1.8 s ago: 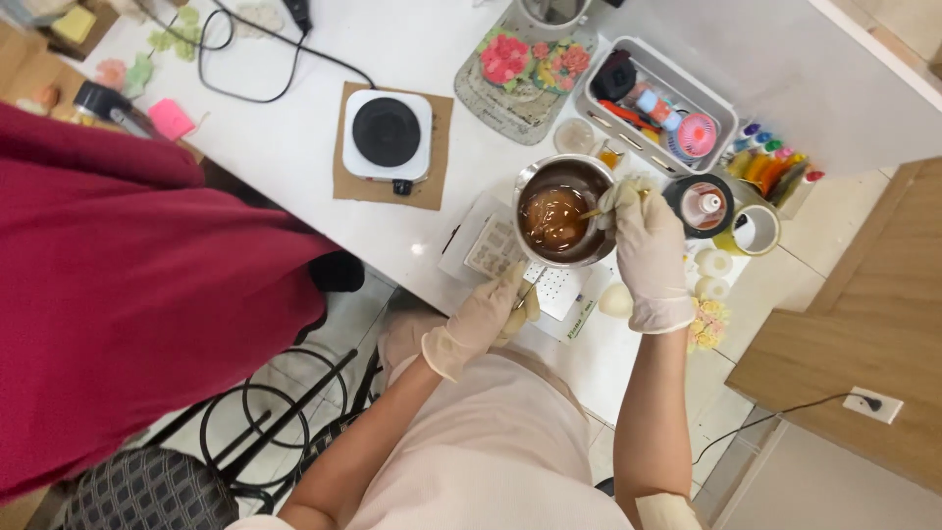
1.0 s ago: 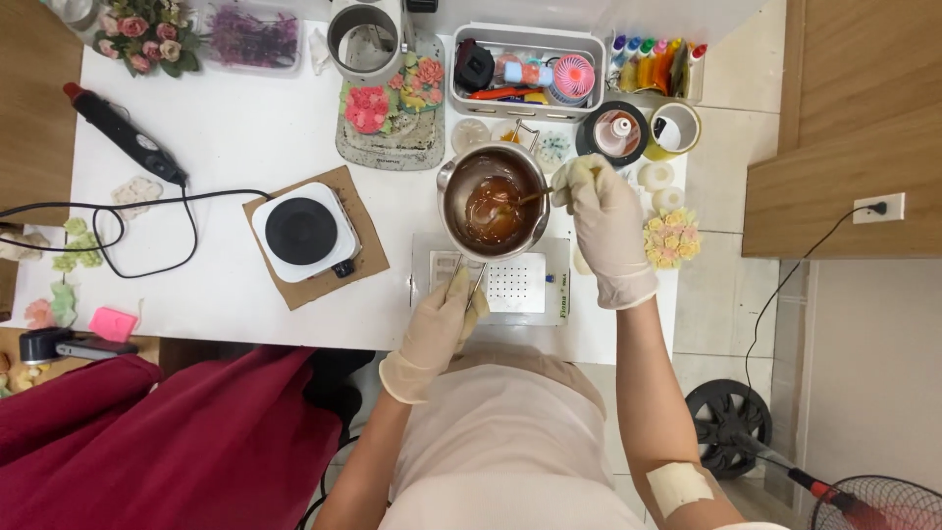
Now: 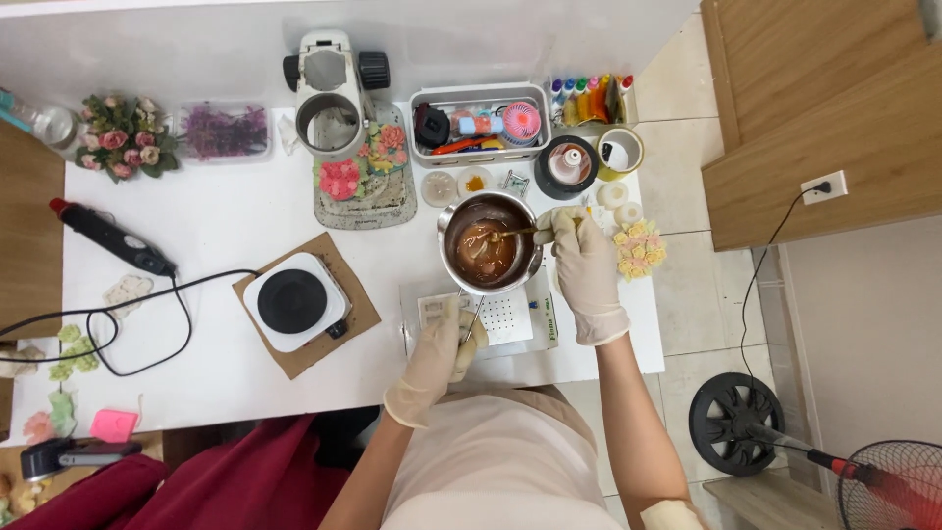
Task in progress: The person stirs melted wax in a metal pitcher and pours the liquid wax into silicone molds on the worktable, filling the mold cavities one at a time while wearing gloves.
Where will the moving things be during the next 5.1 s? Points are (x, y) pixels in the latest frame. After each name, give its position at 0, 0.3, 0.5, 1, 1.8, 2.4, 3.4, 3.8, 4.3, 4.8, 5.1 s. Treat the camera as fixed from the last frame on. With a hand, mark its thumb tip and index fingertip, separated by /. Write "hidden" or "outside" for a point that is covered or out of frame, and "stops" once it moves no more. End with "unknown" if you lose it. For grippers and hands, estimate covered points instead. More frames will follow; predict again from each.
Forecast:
steel melting pot with wire handle: (489, 243) (485, 237) (491, 239) (486, 228) (473, 228) (477, 255) (473, 248) (465, 241) (446, 243) (436, 239) (410, 233)
gold stirring spoon: (514, 233) (512, 228) (523, 227) (518, 212) (505, 212) (509, 243) (495, 256) (486, 227) (467, 230) (441, 243) (433, 244)
left hand: (454, 299)/(480, 343) (446, 292)/(474, 339) (450, 295)/(478, 341) (447, 285)/(477, 327) (448, 287)/(483, 325) (455, 318)/(487, 351) (449, 310)/(483, 348) (431, 305)/(466, 341) (415, 305)/(448, 342) (408, 303)/(440, 332) (388, 298)/(423, 329)
right hand: (560, 214)/(545, 226) (552, 216)/(536, 224) (569, 210)/(553, 222) (560, 195)/(539, 206) (540, 192)/(525, 204) (541, 224)/(525, 236) (521, 235)/(506, 248) (525, 217)/(509, 223) (496, 215)/(484, 221) (468, 225)/(454, 237) (454, 217)/(448, 233)

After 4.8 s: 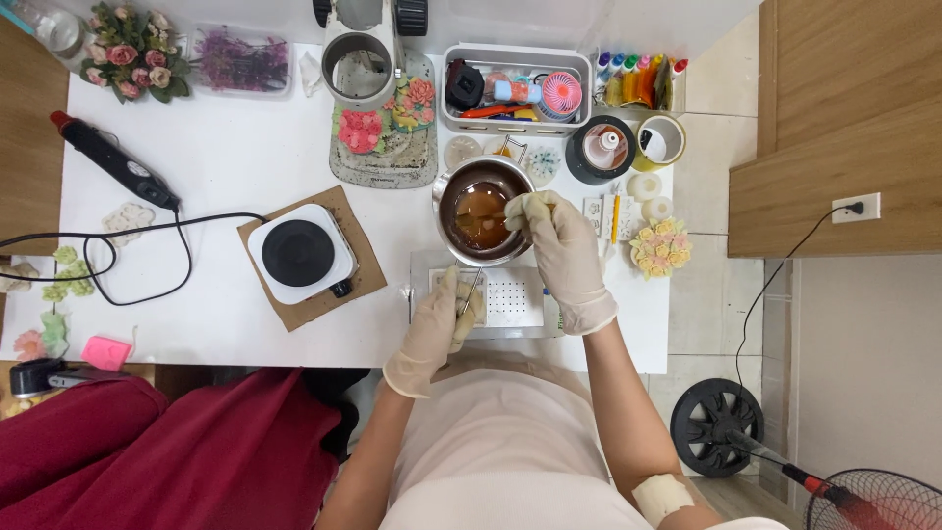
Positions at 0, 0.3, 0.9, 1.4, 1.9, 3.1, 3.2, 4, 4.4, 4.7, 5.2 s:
steel melting pot with wire handle: (486, 211) (462, 200) (454, 200) (435, 191) (315, 229) (292, 240) (294, 239) (304, 241) (266, 241) stops
gold stirring spoon: (497, 216) (488, 216) (485, 203) (459, 184) (346, 219) (298, 239) (289, 234) (304, 238) stops
left hand: (449, 273)/(475, 306) (430, 264)/(460, 302) (421, 264)/(453, 302) (409, 253)/(442, 290) (324, 281)/(367, 294) (308, 286)/(350, 292) (311, 287)/(350, 289) (310, 291)/(329, 290) (200, 314)/(237, 312) outside/(49, 345) (59, 418)/(91, 453)
right hand: (530, 202)/(512, 211) (517, 191)/(506, 207) (520, 176)/(511, 200) (489, 161)/(475, 171) (359, 191)/(356, 208) (284, 217)/(301, 229) (282, 214)/(292, 226) (306, 219)/(311, 235) (318, 228)/(322, 242) (314, 224)/(319, 238) (317, 218)/(320, 234)

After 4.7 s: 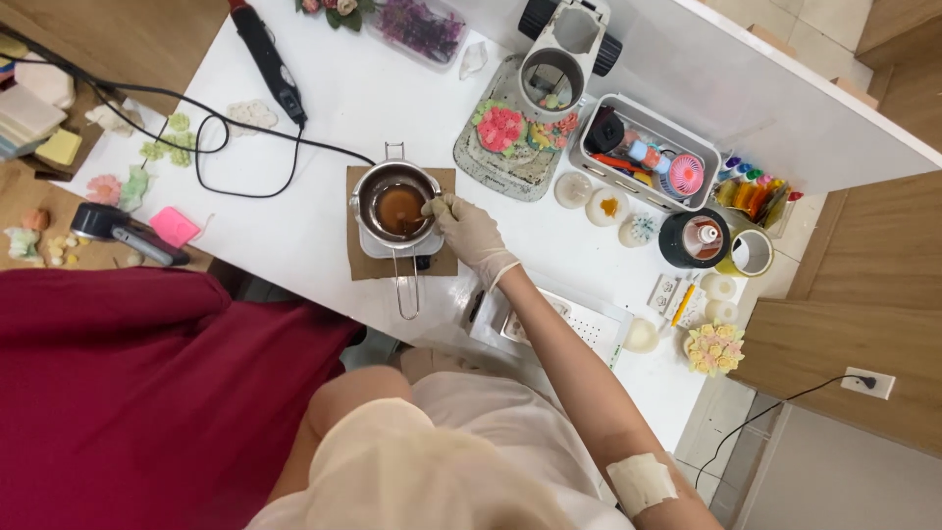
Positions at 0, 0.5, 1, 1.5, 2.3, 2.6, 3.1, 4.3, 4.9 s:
gold stirring spoon: (421, 218) (420, 217) (423, 193) (413, 189) (426, 207) (429, 203) (444, 193) stops
left hand: (313, 226)/(361, 257) (403, 343)/(431, 393) (405, 281)/(361, 270) (404, 263)/(424, 271) (334, 245)/(336, 256) (329, 214)/(336, 228) (333, 200)/(353, 219) (351, 198)/(367, 210) (345, 203)/(363, 212)
right hand: (434, 203)/(427, 215) (439, 199)/(430, 212) (440, 184)/(435, 196) (434, 187)/(427, 197) (442, 191)/(433, 206) (449, 186)/(450, 191) (470, 214)/(465, 232) (481, 232)/(471, 246) (478, 217)/(468, 234)

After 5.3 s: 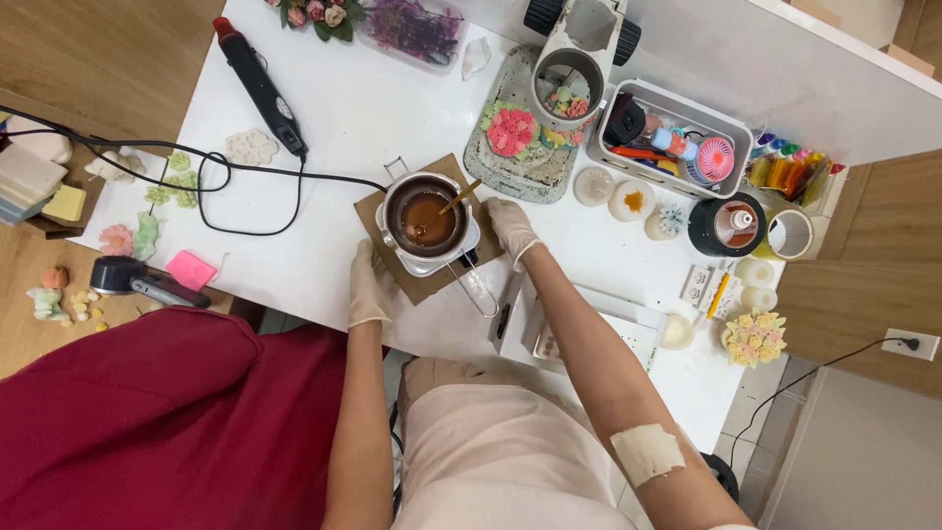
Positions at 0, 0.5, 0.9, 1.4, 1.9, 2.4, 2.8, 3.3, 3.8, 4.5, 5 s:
steel melting pot with wire handle: (427, 215) (433, 211) (441, 207) (441, 207) (441, 207) (446, 212) (450, 215) (448, 213) (459, 209) stops
gold stirring spoon: (458, 197) (458, 197) (458, 197) (458, 197) (464, 185) (481, 206) (474, 215) (464, 207) (466, 205) stops
white electric hot plate: (431, 230) (436, 223) (453, 220) stops
brown cardboard sheet: (431, 230) (436, 222) (455, 220) stops
left hand: (365, 240)/(381, 241) (393, 249)/(401, 254) (396, 249)/(397, 257) (401, 246)/(397, 259) (463, 274)/(464, 280) (523, 264)/(530, 258) (488, 279)/(512, 289) (459, 273)/(489, 284) (454, 273)/(480, 289) (453, 271)/(479, 286) (452, 268)/(469, 288)
right hand: (493, 198)/(485, 213) (493, 176)/(489, 188) (538, 173)/(532, 187) (529, 209)/(533, 201) (457, 149)/(460, 147) (486, 193)/(488, 213) (479, 201)/(483, 216) (469, 200)/(466, 208) (481, 204)/(477, 211) (477, 201)/(476, 197) (482, 198)/(480, 206)

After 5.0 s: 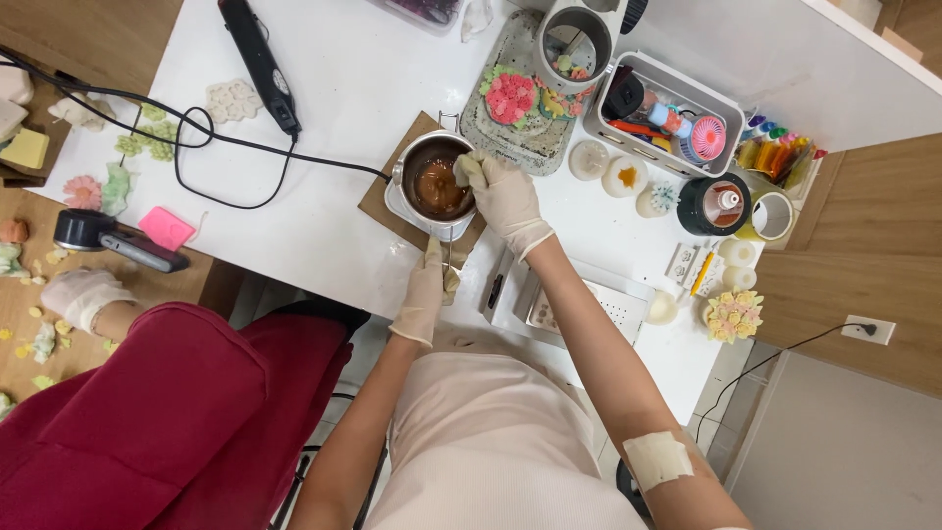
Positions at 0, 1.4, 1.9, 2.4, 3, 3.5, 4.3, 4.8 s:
steel melting pot with wire handle: (440, 178) (448, 180) (451, 175) (446, 174) (459, 178) stops
gold stirring spoon: (455, 174) (466, 163) (472, 174) (477, 165) (487, 183) (483, 185) (487, 169) (487, 178)
right hand: (466, 167)/(464, 177) (479, 152)/(478, 166) (481, 163)/(484, 176) (497, 148)/(498, 161) (502, 163)/(506, 168) (494, 159)/(499, 171) (505, 146)/(515, 148) (505, 146)/(510, 157)

